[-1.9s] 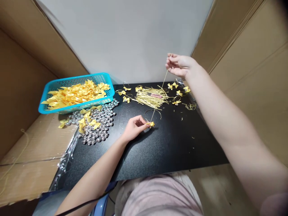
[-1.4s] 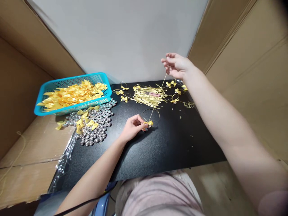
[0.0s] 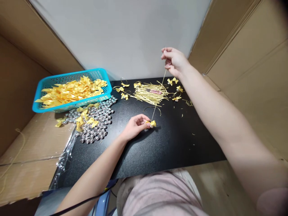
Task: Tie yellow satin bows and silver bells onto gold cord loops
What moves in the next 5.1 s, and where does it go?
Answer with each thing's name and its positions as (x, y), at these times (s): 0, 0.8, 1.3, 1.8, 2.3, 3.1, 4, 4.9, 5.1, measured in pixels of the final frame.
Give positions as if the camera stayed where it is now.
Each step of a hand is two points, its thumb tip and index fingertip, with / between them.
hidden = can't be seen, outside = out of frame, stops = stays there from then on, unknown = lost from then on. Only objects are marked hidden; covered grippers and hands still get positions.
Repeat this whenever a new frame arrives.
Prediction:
yellow satin bow with silver bell: (152, 124) (153, 126) (152, 128) (150, 121) (148, 126) (152, 125) (150, 124) (152, 131) (153, 135)
gold cord loop: (159, 94) (161, 95) (163, 99) (164, 99) (164, 105) (171, 107) (171, 113) (170, 116) (171, 118)
left hand: (153, 125)/(149, 122) (154, 124)/(154, 125) (154, 125)/(152, 129) (150, 119)/(151, 121) (149, 123)/(148, 123) (153, 124)/(152, 123) (152, 125)/(150, 123) (154, 130)/(150, 131) (155, 133)/(151, 134)
right hand: (162, 53)/(163, 51) (162, 46)/(165, 47) (171, 53)/(173, 56) (176, 67)/(180, 65) (179, 70)/(183, 72) (187, 79)/(192, 73) (192, 90)/(197, 91) (191, 89)/(195, 90) (191, 90)/(195, 90)

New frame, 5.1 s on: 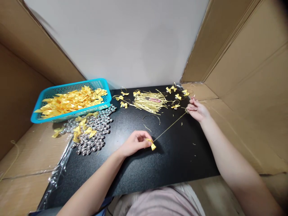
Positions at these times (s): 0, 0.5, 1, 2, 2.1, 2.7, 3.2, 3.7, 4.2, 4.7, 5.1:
yellow satin bow with silver bell: (152, 145) (154, 148) (153, 152) (153, 151) (153, 151) (154, 149) (152, 137) (151, 130) stops
left hand: (154, 144)/(150, 145) (155, 147)/(152, 147) (155, 151)/(152, 149) (156, 151)/(155, 151) (156, 151)/(154, 151) (157, 149)/(156, 149) (154, 136)/(155, 134) (152, 131)/(151, 125) (151, 131)/(149, 125) (149, 127)/(147, 131) (149, 125)/(146, 130)
right hand: (189, 98)/(193, 98) (189, 98)/(193, 99) (187, 100)/(191, 99) (191, 100)/(194, 99) (191, 99)/(194, 99) (191, 97)/(195, 98) (195, 95)/(199, 97) (182, 100)/(185, 102) (149, 130)/(154, 129) (150, 129)/(152, 130) (151, 125)/(154, 128)

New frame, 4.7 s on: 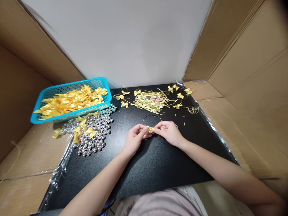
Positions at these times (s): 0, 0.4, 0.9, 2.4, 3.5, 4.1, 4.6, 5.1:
yellow satin bow with silver bell: (151, 130) (152, 129) (152, 129) (150, 132) (154, 134) (156, 144) (154, 138) (152, 134)
gold cord loop: (176, 125) hidden hidden (170, 127) (169, 126) (174, 125) (175, 124) (174, 121)
left hand: (150, 128)/(149, 131) (150, 126)/(148, 130) (152, 127)/(150, 134) (152, 131)/(151, 138) (152, 129)/(151, 141) (155, 137)/(152, 148) (155, 133)/(151, 133) (156, 137)/(153, 128)
right hand: (151, 130)/(154, 131) (153, 126)/(156, 129) (153, 127)/(155, 130) (151, 130)/(154, 136) (177, 104)/(177, 110) (202, 98)/(202, 99) (199, 97)/(199, 99) (193, 96)/(197, 104)

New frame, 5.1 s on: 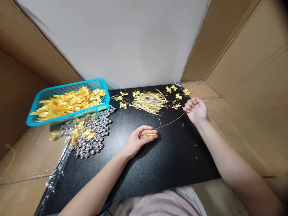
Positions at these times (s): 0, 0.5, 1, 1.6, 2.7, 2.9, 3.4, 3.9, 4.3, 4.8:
yellow satin bow with silver bell: (151, 135) (151, 135) (149, 134) (151, 136) (154, 142) (154, 144) stops
gold cord loop: (172, 122) hidden hidden hidden (159, 136) (159, 136) (159, 137) (158, 138) (159, 138) (160, 137)
left hand: (155, 138)/(152, 129) (154, 138)/(150, 126) (155, 138)/(151, 135) (154, 139)/(148, 137) (158, 148)/(158, 142) (158, 148)/(159, 144) (159, 149)/(160, 147) (159, 150)/(159, 146) (160, 149)/(160, 146) (159, 147)/(159, 146)
right hand: (191, 97)/(195, 105) (154, 137)/(163, 134) (152, 134)/(166, 131) (157, 131)/(165, 126) (156, 131)/(164, 128) stops

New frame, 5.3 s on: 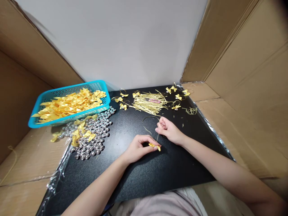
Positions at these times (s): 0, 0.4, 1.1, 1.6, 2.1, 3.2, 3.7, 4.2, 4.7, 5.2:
yellow satin bow with silver bell: (155, 147) (156, 148) (145, 148) (138, 149) (143, 152) (154, 151) stops
gold cord loop: (158, 137) (158, 137) (157, 118) (146, 127) (146, 129) stops
loose gold strand: (144, 119) (144, 119) (144, 119) (144, 119) (144, 119) (151, 135) (147, 130) (150, 132) stops
left hand: (159, 149)/(159, 148) (159, 150)/(159, 149) (138, 150)/(142, 147) (150, 169)/(146, 149) (140, 178)/(146, 154) (149, 137)/(149, 136) (141, 132)/(143, 133) (144, 133)/(144, 134) (145, 131)/(144, 134) (148, 136)/(145, 137)
right hand: (153, 130)/(164, 126) (154, 130)/(164, 128) (176, 77)/(180, 85) (138, 90)/(140, 95) (160, 121)/(158, 123) (154, 138)/(154, 140) (160, 130)/(157, 130) (157, 136)/(156, 139) (157, 134)/(156, 136) (157, 134)/(155, 136)

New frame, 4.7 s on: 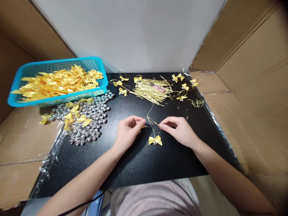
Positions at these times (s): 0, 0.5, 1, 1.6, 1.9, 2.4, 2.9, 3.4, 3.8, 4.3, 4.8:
loose gold strand: (152, 121) (152, 123) (133, 124) (126, 123) (125, 124) (125, 127) (126, 127) (126, 127) (126, 128) (126, 126) (134, 126)
pink thread snips: (158, 88) (158, 88) (158, 88) (157, 86) (164, 91) (144, 126) (144, 123) (143, 121) (143, 121) (160, 106) (161, 89)
left hand: (147, 120)/(145, 123) (149, 126)/(147, 127) (146, 120)/(138, 124) (143, 117)/(137, 120) (140, 116)/(134, 119) (138, 116)/(134, 119) (140, 117)/(135, 119) (140, 116)/(135, 119) (141, 116)/(136, 119) (141, 116)/(136, 118) (150, 125)/(146, 124)
right hand: (159, 125)/(158, 127) (160, 124)/(157, 126) (172, 103)/(170, 102) (159, 87)/(160, 86) (164, 91)/(163, 94) (147, 122)/(151, 133) (148, 120)/(152, 131) (147, 120)/(151, 131) (147, 120)/(152, 131) (160, 104)/(161, 110) (158, 90)/(161, 91)

